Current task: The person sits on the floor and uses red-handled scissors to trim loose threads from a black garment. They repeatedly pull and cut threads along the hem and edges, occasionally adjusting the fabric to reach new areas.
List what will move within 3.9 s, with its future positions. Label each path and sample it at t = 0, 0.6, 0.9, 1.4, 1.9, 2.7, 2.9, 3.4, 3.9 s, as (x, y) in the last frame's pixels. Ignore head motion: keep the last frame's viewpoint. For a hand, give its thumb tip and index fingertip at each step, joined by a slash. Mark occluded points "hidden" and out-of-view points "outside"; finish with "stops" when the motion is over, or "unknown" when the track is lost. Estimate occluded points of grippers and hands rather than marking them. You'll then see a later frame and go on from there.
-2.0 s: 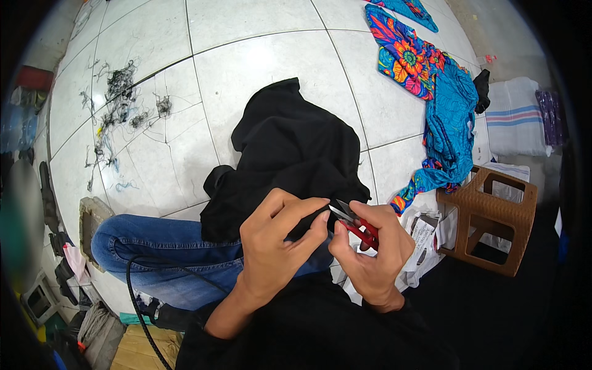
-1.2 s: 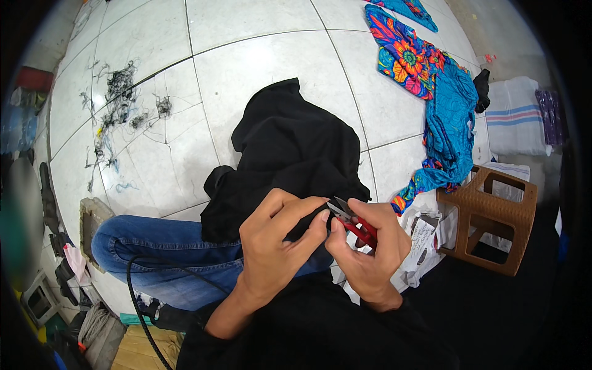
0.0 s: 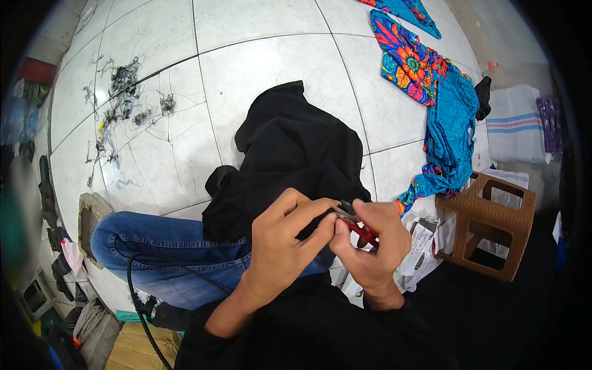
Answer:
red-handled thread scissors: (358, 225) (358, 215) (360, 207) (355, 227) (354, 227) stops
left hand: (330, 217)/(331, 202) (321, 208)/(322, 206) (315, 205)/(315, 209) (318, 212)/(318, 211) (320, 208)/(318, 209) (321, 208)/(317, 214) stops
right hand: (336, 223)/(355, 201) (327, 210)/(333, 198) (333, 203)/(353, 184) (336, 224)/(353, 208) stops

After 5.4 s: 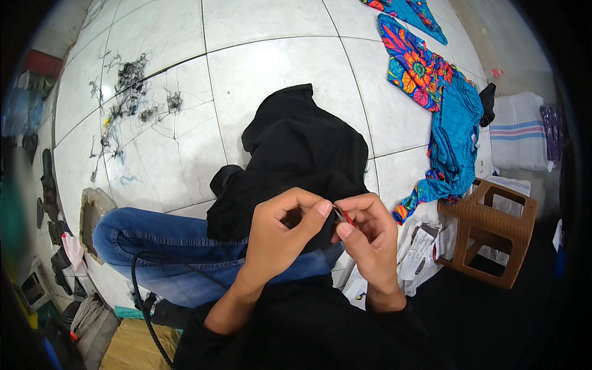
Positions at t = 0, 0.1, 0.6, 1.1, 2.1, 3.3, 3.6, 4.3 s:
red-handled thread scissors: (345, 217) (353, 228) (353, 226) (370, 222) (357, 240) (360, 235) (360, 227) (339, 217)
left hand: (326, 202)/(327, 209) (326, 203)/(327, 210) (325, 203)/(327, 209) (327, 206)/(320, 220) (335, 219)/(324, 231) (334, 211)/(328, 223) (333, 202)/(328, 217) (327, 202)/(325, 216)
right hand: (333, 226)/(340, 202) (333, 225)/(344, 203) (336, 224)/(343, 207) (347, 224)/(361, 199) (347, 238)/(359, 221) (341, 234)/(356, 215) (340, 228)/(351, 205) (335, 224)/(347, 210)

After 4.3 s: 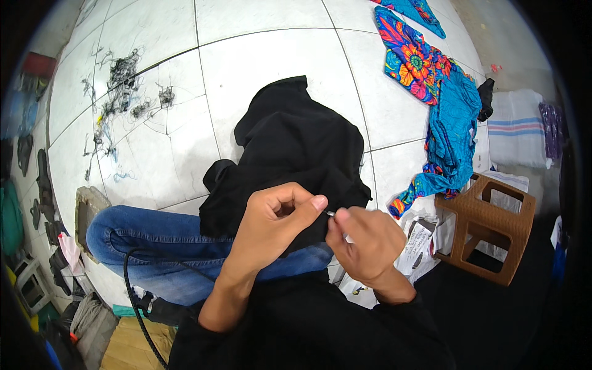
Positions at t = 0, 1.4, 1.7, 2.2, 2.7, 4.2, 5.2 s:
red-handled thread scissors: (333, 215) (352, 235) (379, 238) (362, 223) (305, 275) (381, 245) (327, 255)
left hand: (321, 199)/(318, 213) (329, 213)/(328, 223) (327, 206)/(327, 206) (314, 206)/(300, 184) (294, 208)/(285, 233) (311, 240)/(326, 225) (290, 210)/(281, 228)
right hand: (330, 221)/(341, 207) (339, 236)/(348, 213) (333, 242)/(341, 221) (330, 211)/(336, 201) (305, 252)/(294, 242) (343, 239)/(351, 226) (307, 236)/(318, 230)

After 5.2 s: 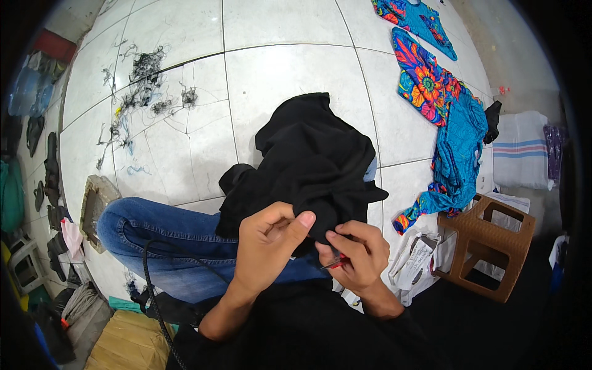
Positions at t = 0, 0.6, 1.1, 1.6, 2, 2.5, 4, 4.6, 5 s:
black garment: (309, 173) (305, 177) (304, 176) (306, 174) (306, 174) (307, 174) (306, 173) (306, 173) (329, 175)
red-handled thread scissors: (339, 259) (345, 250) (339, 261) (356, 238) (355, 246) (363, 226) (365, 229) (375, 225) (456, 204)
left hand: (309, 214)/(299, 230) (300, 217)/(300, 211) (310, 231)/(305, 220) (302, 231)/(302, 216) (302, 230)/(305, 211) (302, 230)/(303, 216) (306, 234)/(307, 217) (304, 234)/(306, 215) (252, 201)/(257, 180)
right hand: (321, 240)/(333, 234) (315, 236)/(327, 217) (309, 241)/(323, 226) (327, 231)/(327, 221) (323, 239)/(323, 224) (330, 215)/(337, 211) (333, 220)/(334, 220) (345, 214)/(350, 207) (437, 190)/(438, 182)

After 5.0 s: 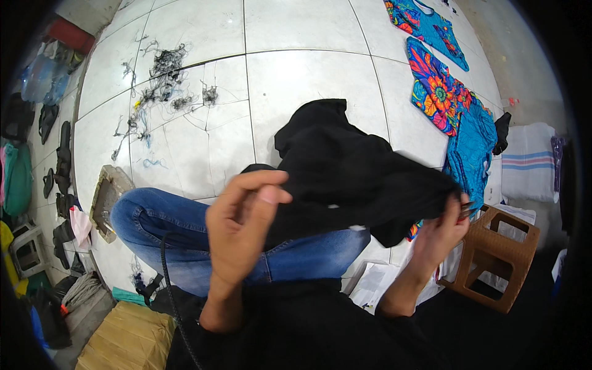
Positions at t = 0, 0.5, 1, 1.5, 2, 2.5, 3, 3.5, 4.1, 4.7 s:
black garment: (344, 178) (331, 168) (331, 169) (331, 161) (342, 162) (334, 161) stops
red-handled thread scissors: (463, 209) (416, 206) (398, 200) (412, 180) (381, 218) (362, 233) (360, 235) (359, 235) (355, 234) (352, 235)
left hand: (275, 195)/(280, 176) (296, 205)/(286, 200) (311, 216)/(308, 218) (339, 224)/(340, 225) (325, 218)/(327, 211) (326, 223)/(327, 211) (322, 219)/(327, 212) (323, 219)/(327, 212) (321, 221)/(326, 212) (317, 214)/(324, 208)
right hand: (446, 196)/(447, 188) (402, 186)/(408, 176) (367, 185)/(378, 187) (388, 157)/(393, 164) (360, 212)/(382, 189) (341, 229)/(359, 210) (340, 233)/(358, 212) (340, 233)/(358, 213) (335, 231)/(353, 211) (333, 230)/(351, 213)

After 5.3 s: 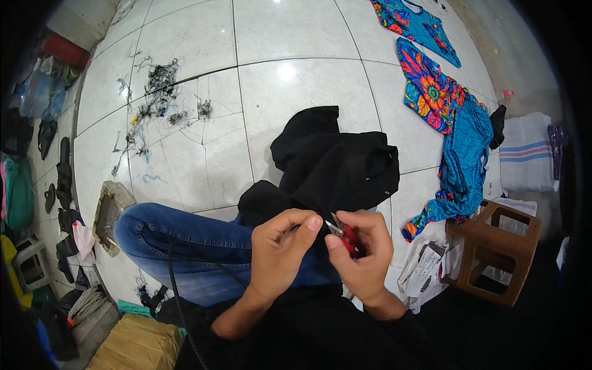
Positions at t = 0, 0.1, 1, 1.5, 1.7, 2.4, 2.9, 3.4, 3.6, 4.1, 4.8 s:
red-handled thread scissors: (345, 238) (344, 241) (353, 243) (353, 243) (351, 243) (335, 222) (335, 220) (349, 244) (345, 244) stops
right hand: (323, 240)/(341, 214) (327, 234)/(345, 217) (330, 241)/(349, 223) (332, 242)/(349, 223) (330, 241)/(347, 223) (323, 231)/(330, 209) (328, 228)/(331, 206) (327, 242)/(344, 226) stops

